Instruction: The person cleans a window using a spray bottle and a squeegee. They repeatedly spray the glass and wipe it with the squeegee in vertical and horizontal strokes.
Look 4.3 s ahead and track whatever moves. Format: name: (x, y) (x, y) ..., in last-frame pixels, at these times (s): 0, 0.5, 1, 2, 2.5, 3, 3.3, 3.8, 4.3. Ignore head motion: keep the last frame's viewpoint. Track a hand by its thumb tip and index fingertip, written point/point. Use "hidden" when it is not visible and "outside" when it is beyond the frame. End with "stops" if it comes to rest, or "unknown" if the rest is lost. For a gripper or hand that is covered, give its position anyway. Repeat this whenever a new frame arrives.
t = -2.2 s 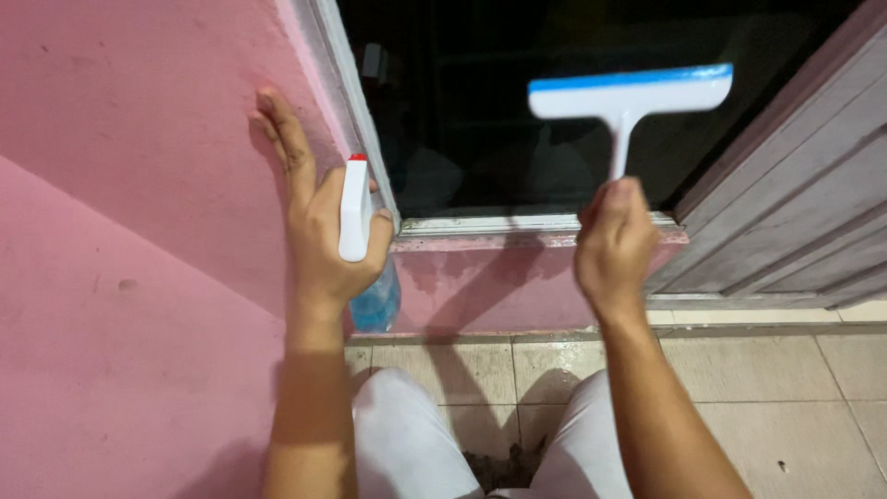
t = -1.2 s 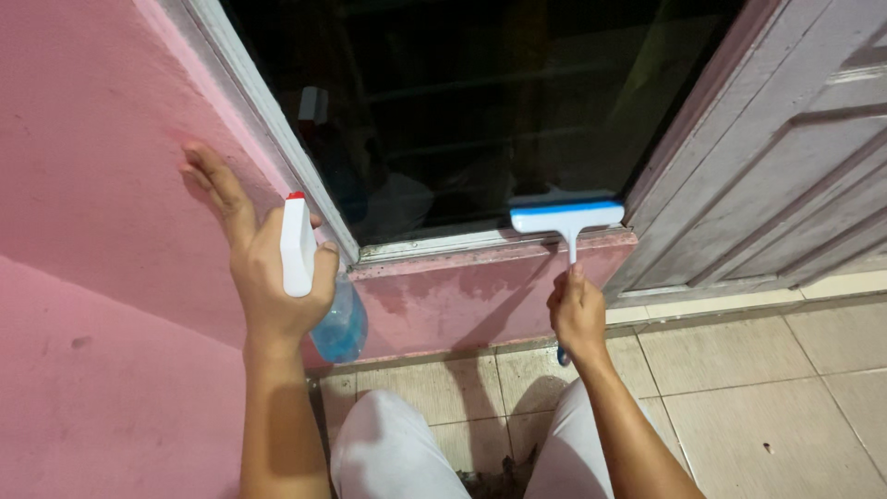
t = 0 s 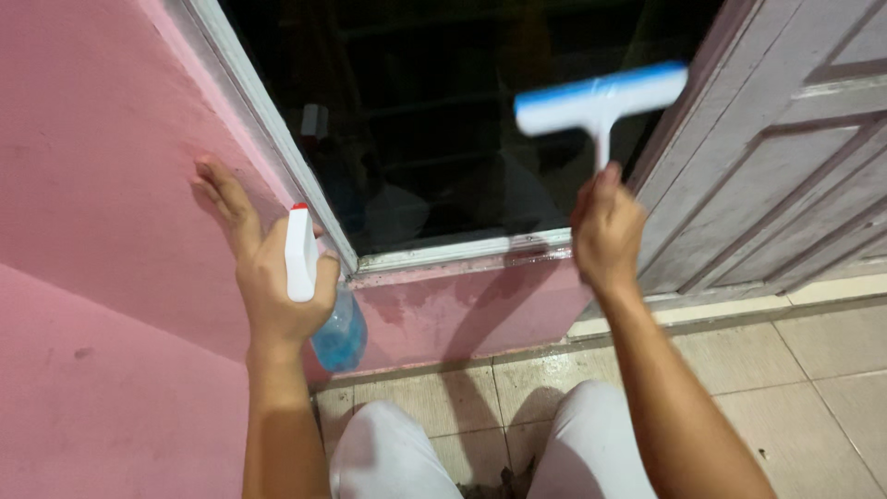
spray bottle with blue liquid: (320, 290) (317, 294) (314, 296) (313, 299) (314, 302) (307, 306) (333, 309) (361, 318) (384, 328)
white and blue squeegee: (601, 130) (602, 95) (550, 210) (511, 88) (465, 171) (438, 198) (509, 172) (557, 175) (578, 242)
left hand: (323, 250)/(314, 242) (324, 258)/(314, 244) (319, 258)/(308, 245) (318, 260)/(311, 242) (319, 263)/(312, 246) (317, 265)/(308, 244) (346, 268)/(326, 242) (373, 277)/(355, 253) (409, 274)/(398, 247)
right hand: (610, 181)/(582, 226) (611, 153)/(578, 204) (556, 247)/(533, 286) (518, 146)/(497, 186) (474, 226)/(459, 254) (444, 237)/(440, 264) (501, 239)/(500, 238) (549, 236)/(564, 198) (556, 320)/(566, 287)

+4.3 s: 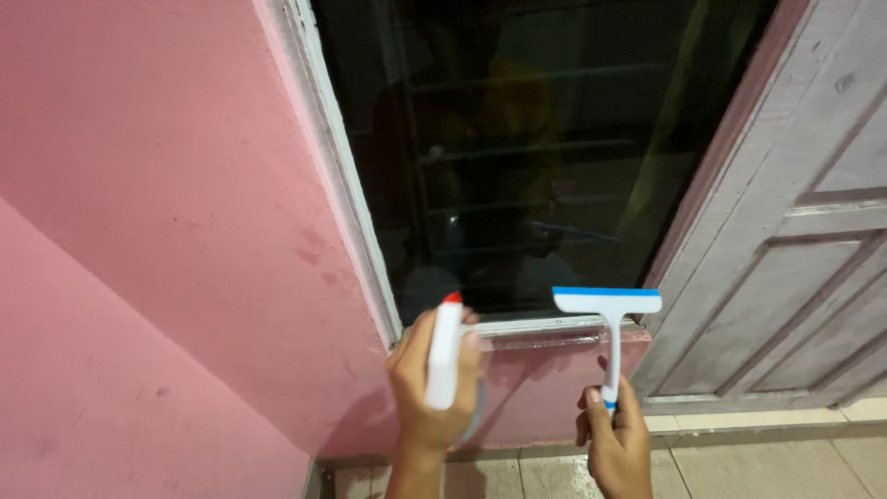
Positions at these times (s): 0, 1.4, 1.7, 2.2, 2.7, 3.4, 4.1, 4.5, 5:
spray bottle with blue liquid: (448, 371) (435, 333) (535, 383) (523, 395) (399, 354) (395, 320) (394, 320) (388, 314) (358, 263)
white and blue squeegee: (613, 322) (637, 326) (641, 326) (633, 321) (564, 247) (644, 134) (687, 24) (638, 91) (635, 75)
left hand: (472, 328)/(464, 306) (449, 286)/(446, 289) (556, 353)/(551, 349) (544, 366)/(537, 368) (410, 318)/(396, 303) (411, 269)/(394, 261) (408, 271)/(391, 261) (400, 266)/(378, 255) (399, 214)/(365, 193)
right hand: (591, 394)/(602, 363) (617, 392)/(618, 363) (620, 391)/(620, 363) (620, 395)/(621, 379) (602, 329)/(607, 295) (632, 248)/(663, 189) (653, 176)/(696, 111) (616, 210)/(651, 151) (605, 200)/(645, 130)

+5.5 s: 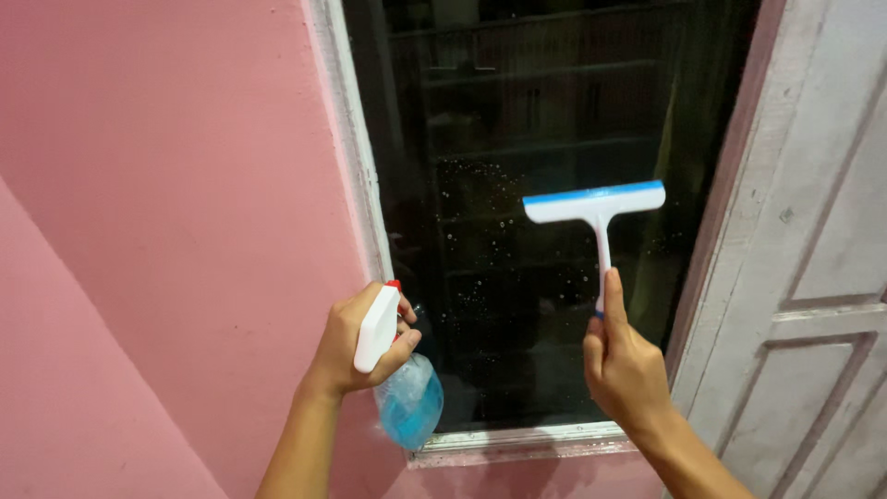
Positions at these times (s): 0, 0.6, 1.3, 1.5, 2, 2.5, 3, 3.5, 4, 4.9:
white and blue squeegee: (600, 227) (540, 185) (466, 197) (524, 220) (542, 231) (475, 238) (468, 253) (550, 200) (608, 139) (634, 252)
right hand: (591, 321)/(615, 265) (535, 291)/(558, 234) (482, 299)/(490, 242) (527, 316)/(540, 260) (542, 331)/(559, 275) (492, 332)/(502, 271) (492, 348)/(495, 294) (550, 299)/(569, 247) (605, 255)/(630, 196) (631, 345)/(652, 294)

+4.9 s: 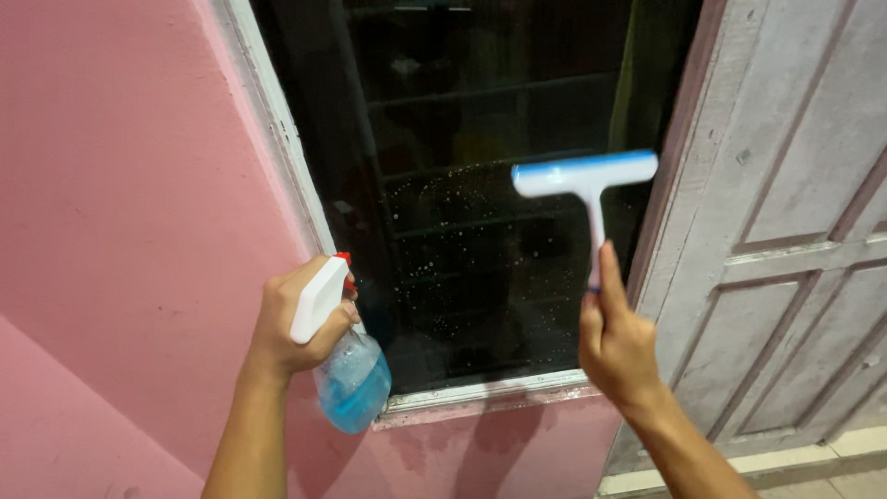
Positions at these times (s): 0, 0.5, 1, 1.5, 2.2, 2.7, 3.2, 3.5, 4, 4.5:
white and blue squeegee: (592, 200) (550, 231) (539, 164) (524, 108) (456, 259) (417, 235) (449, 174) (460, 267) (537, 256) (543, 234)
right hand: (590, 297)/(610, 243) (558, 312)/(572, 261) (536, 267)/(557, 207) (528, 229)/(548, 169) (475, 343)/(479, 290) (443, 331)/(438, 280) (469, 284)/(477, 234) (488, 349)/(490, 299) (543, 346)/(554, 296) (551, 315)/(565, 264)

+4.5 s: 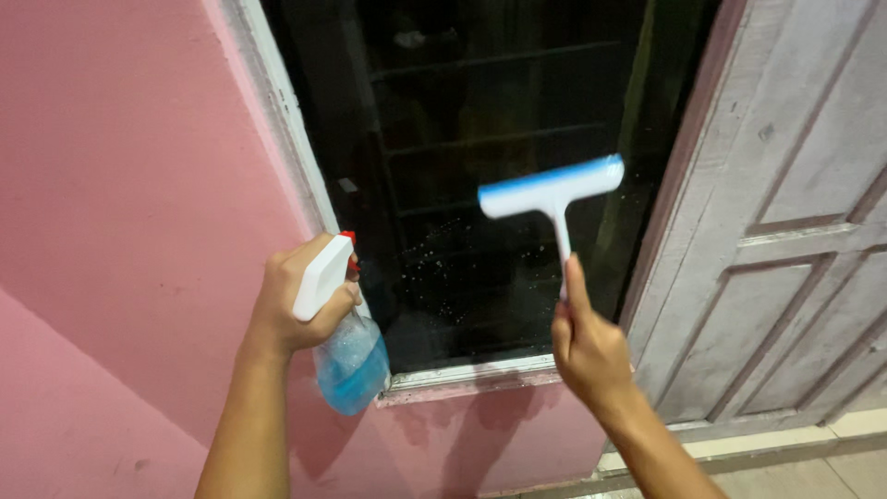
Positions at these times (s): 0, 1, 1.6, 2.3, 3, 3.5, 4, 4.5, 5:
spray bottle with blue liquid: (342, 322) (349, 311) (350, 306) (354, 312) (356, 307) (357, 310) (356, 310) (362, 303) (361, 300)
white and blue squeegee: (557, 213) (640, 82) (613, 163) (562, 277) (594, 277) (577, 310) (523, 324) (574, 307) (601, 285)
left hand: (350, 286)/(350, 266) (353, 276)/(359, 246) (356, 273)/(361, 247) (360, 280)/(365, 247) (358, 276)/(365, 252) (365, 281)/(367, 253) (365, 283)/(366, 259) (369, 278)/(371, 260) (366, 272)/(367, 260)
right hand: (561, 297)/(579, 245) (630, 206)/(660, 144) (610, 270)/(630, 218) (573, 352)/(565, 364) (609, 348)/(598, 375) (587, 378)/(572, 404) (529, 381)/(522, 402) (578, 369)/(567, 393) (607, 353)/(595, 385)

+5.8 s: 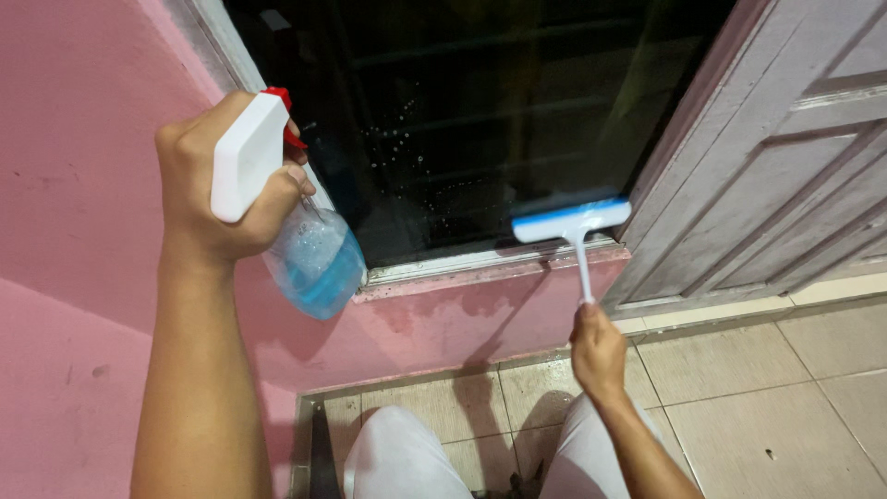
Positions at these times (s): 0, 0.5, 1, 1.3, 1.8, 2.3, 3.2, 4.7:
spray bottle with blue liquid: (288, 205) (288, 210) (279, 217) (281, 216) (277, 222) (270, 223) (271, 235) (271, 237)
white and blue squeegee: (577, 241) (554, 243) (534, 222) outside (590, 95) (549, 191) outside (415, 208)
left hand: (288, 163)/(291, 149) (290, 169)/(292, 139) (286, 178)/(283, 129) (289, 177)/(286, 138) (288, 177)/(276, 143) (281, 180)/(271, 145) (280, 190)/(268, 156) (279, 188)/(272, 151)
right hand: (588, 304)/(573, 331) (565, 311)/(548, 338) (539, 286)/(523, 310) (639, 110)/(600, 151) (588, 208)/(571, 228) (539, 272)/(523, 291) (474, 71)/(458, 117) (439, 288)/(440, 296)

